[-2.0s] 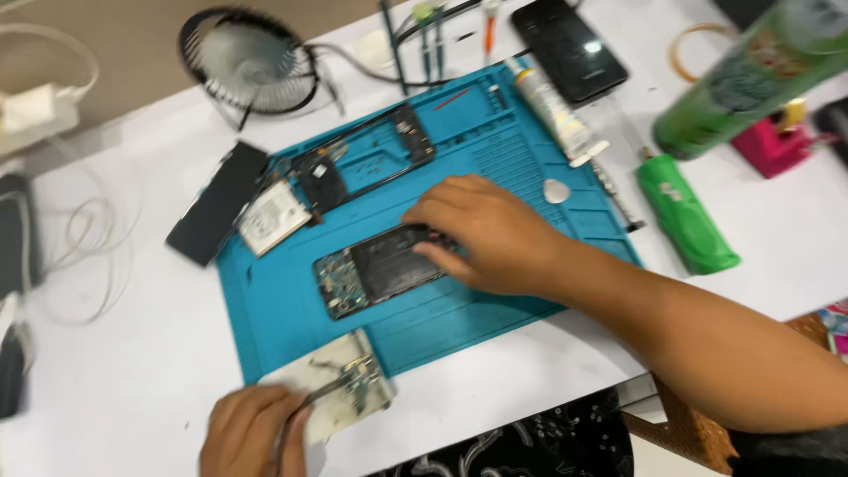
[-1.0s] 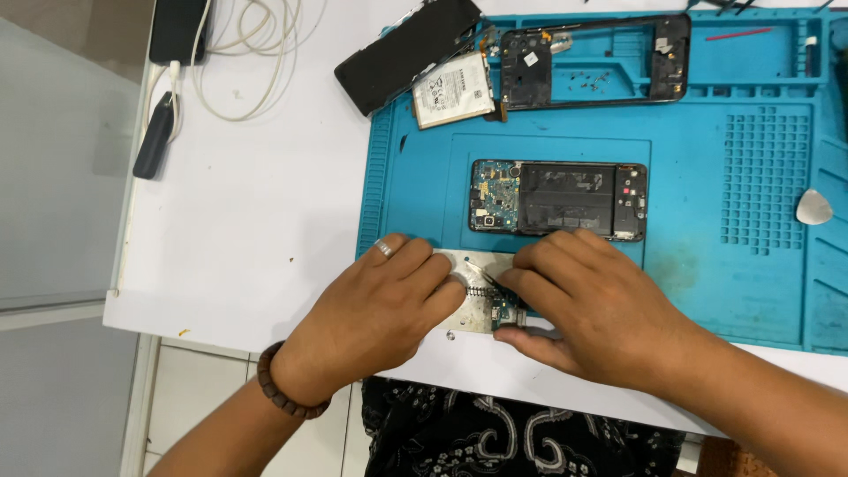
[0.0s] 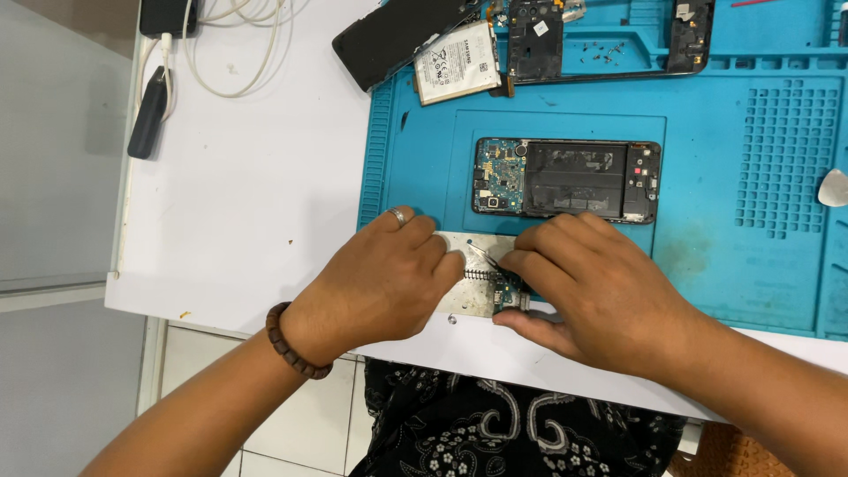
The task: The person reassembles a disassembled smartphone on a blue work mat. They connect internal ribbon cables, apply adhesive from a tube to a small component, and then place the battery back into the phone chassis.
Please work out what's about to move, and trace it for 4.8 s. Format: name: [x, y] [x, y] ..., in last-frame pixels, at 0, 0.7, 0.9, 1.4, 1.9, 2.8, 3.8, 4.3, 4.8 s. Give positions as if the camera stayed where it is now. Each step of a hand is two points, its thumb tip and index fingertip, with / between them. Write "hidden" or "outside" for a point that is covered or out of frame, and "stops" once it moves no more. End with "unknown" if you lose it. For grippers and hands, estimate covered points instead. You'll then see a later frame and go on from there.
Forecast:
metal circuit board holder: [470, 274] [479, 274] [481, 273] [485, 273] [474, 275] [150, 208] [162, 214] stops
small charging circuit board: [510, 291] [506, 290] [507, 288] [531, 255] [669, 123] [661, 140] [687, 144] [674, 149] [733, 99]
phone chassis with motherboard: [567, 179] [567, 179] [567, 179] [567, 179] [567, 179] [567, 179] [584, 182] stops
left hand: [428, 254]/[426, 280] [489, 281]/[482, 274] [484, 279]/[475, 275] [469, 282]/[466, 266] [440, 275]/[450, 273] [134, 233]/[135, 224] [559, 222]/[588, 133] [541, 226]/[543, 145] [543, 193]/[545, 163]
right hand: [493, 319]/[505, 264] [487, 313]/[510, 269] [488, 309]/[508, 265] [517, 284]/[533, 227] [658, 155]/[696, 106] [654, 171]/[687, 105] [666, 172]/[690, 91] [651, 173]/[674, 122] [733, 114]/[724, 106]

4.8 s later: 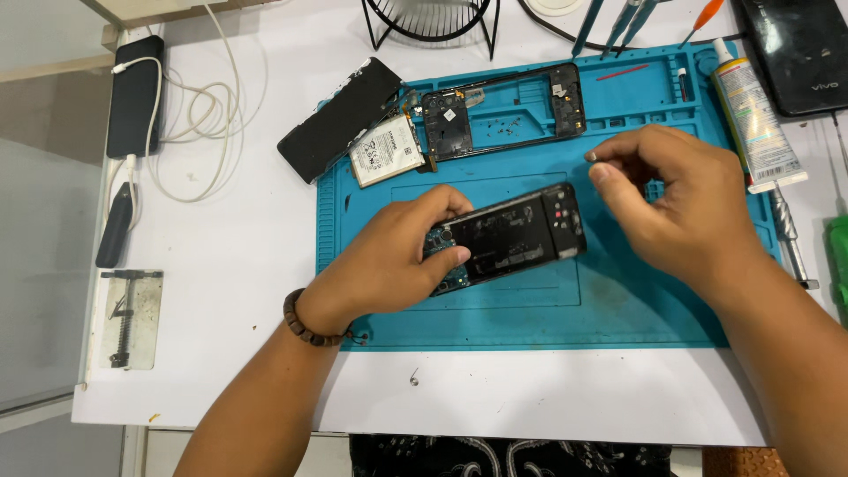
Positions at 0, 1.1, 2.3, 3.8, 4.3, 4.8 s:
small charging circuit board: [596, 159] [567, 195] [525, 221] [519, 227] [512, 233] [513, 236]
phone chassis with motherboard: [504, 238] [525, 266] [523, 291] [519, 291] stops
left hand: [468, 251]/[467, 226] [517, 285]/[518, 221] [498, 239]/[526, 240] [502, 245]/[514, 256] [502, 248]/[507, 264] [500, 252]/[502, 264]
right hand: [604, 169]/[597, 163] [583, 193]/[581, 168] [536, 232]/[538, 203] [539, 236]/[537, 215] [535, 242]/[533, 220] [542, 238]/[537, 226]

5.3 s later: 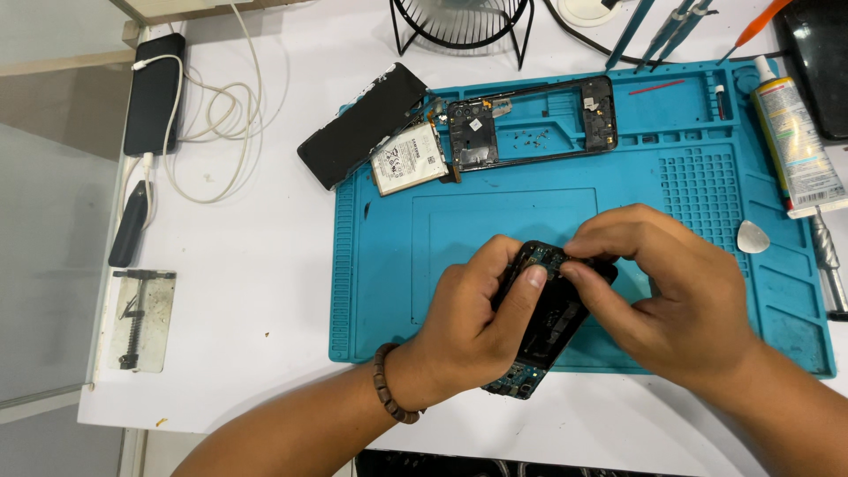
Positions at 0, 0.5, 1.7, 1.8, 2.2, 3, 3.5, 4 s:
small charging circuit board: [547, 260] [548, 266] [552, 269] [550, 271] [550, 266] [555, 268] [622, 183] [610, 199]
phone chassis with motherboard: [547, 319] [551, 326] [552, 329] [548, 331] [546, 322] [542, 327] [546, 233] [527, 218]
left hand: [539, 274]/[530, 290] [545, 281]/[533, 297] [539, 279]/[526, 305] [535, 280]/[511, 306] [529, 271]/[530, 293] [536, 271]/[513, 302] [445, 185]/[474, 184] [470, 225]/[453, 163]
right hand: [567, 263]/[576, 254] [570, 270]/[563, 257] [561, 275]/[558, 269] [558, 277]/[555, 269] [576, 272]/[549, 253] [572, 275]/[551, 264] [638, 197]/[630, 184] [613, 216]/[603, 186]

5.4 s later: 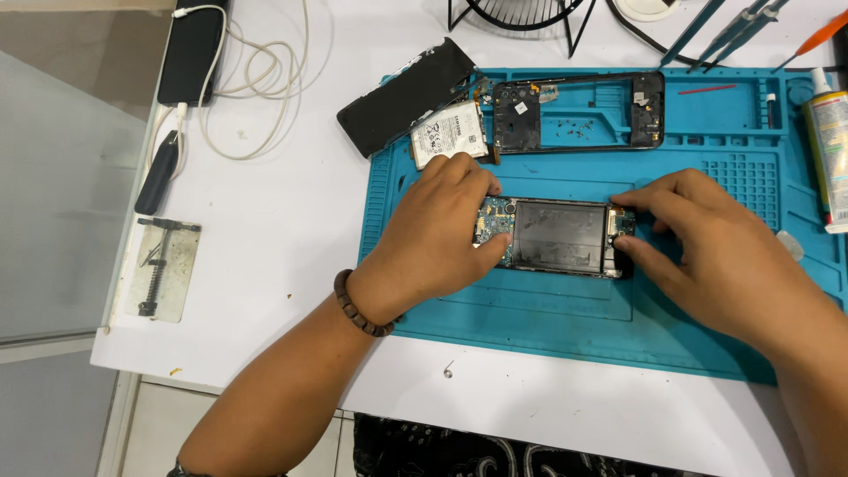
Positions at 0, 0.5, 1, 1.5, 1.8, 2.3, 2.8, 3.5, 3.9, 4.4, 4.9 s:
left hand: [507, 240]/[494, 199] [508, 231]/[495, 174] [456, 163]/[451, 121] [512, 188]/[507, 163] [589, 281]/[599, 226] [580, 285]/[606, 214] [631, 287]/[646, 220] [621, 288]/[625, 214] [615, 295]/[626, 213] [601, 279]/[620, 218] [600, 280]/[611, 228]
right hand: [628, 248]/[620, 196] [626, 248]/[628, 199] [634, 244]/[632, 198] [630, 240]/[627, 210] stops

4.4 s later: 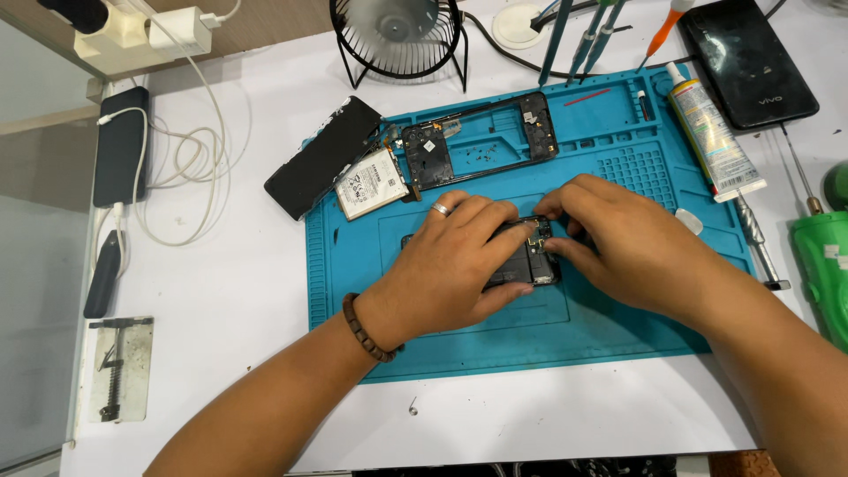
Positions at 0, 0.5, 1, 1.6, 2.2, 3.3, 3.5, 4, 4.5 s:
white phone battery: [370, 183] [370, 183] [370, 183] [370, 183] [370, 183] [377, 181] [378, 180] [362, 162] [377, 177]
black ribbon cable: [412, 193] [412, 193] [412, 193] [412, 193] hidden [416, 194] [415, 194] [404, 228] [389, 271]
left hand: [528, 292]/[529, 234] [529, 292]/[523, 244] [529, 293]/[530, 242] [531, 301]/[529, 251] [518, 297]/[532, 244] [384, 215]/[371, 186] [380, 207]/[368, 186] [344, 179]/[352, 167] [353, 193]/[355, 180]
right hand: [553, 248]/[544, 219] [555, 251]/[546, 222] [558, 237]/[548, 221] [556, 257]/[545, 224] [556, 253]/[551, 225] [554, 248]/[547, 220] [553, 247]/[546, 219] [554, 250]/[546, 220] [540, 253]/[526, 211]

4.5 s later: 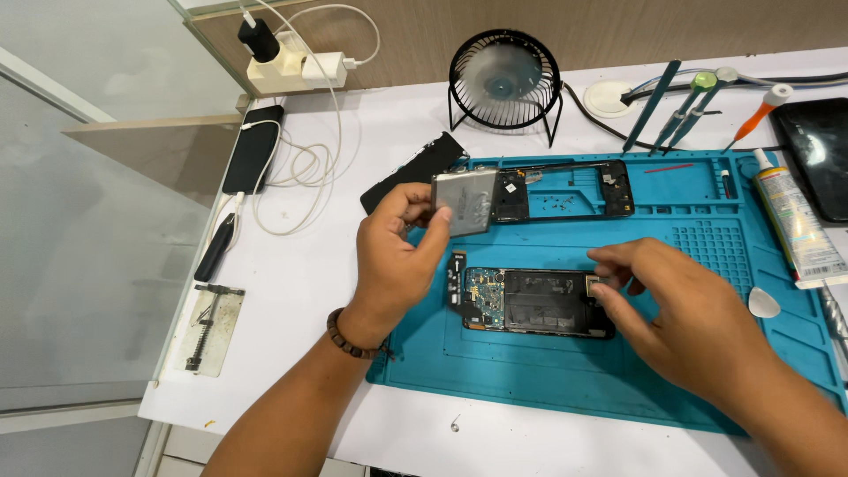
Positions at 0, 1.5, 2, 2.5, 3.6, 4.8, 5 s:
white phone battery: [464, 203] [701, 308] [697, 326] stops
black ribbon cable: [458, 285] [436, 267] [432, 272] [434, 261] [419, 242] hidden hidden
yellow T-7000 glue tube: [798, 225] [798, 225] [798, 225] [799, 209] [599, 283] [595, 255] [597, 253]
white glue cap with pin: [762, 159] [762, 159] [762, 159] [751, 161] [491, 270] [462, 229] [466, 232]
left hand: [445, 211]/[448, 201] [434, 275]/[443, 238] [436, 262]/[446, 234] [462, 243]/[464, 229] [468, 261]/[470, 287] [449, 233]/[452, 239] [454, 234]/[454, 243]
right hand: [601, 296]/[592, 256] [687, 336]/[719, 295] outside [819, 251]/outside [598, 303]/[601, 259] [582, 248]/[582, 239] [587, 245]/[585, 238]

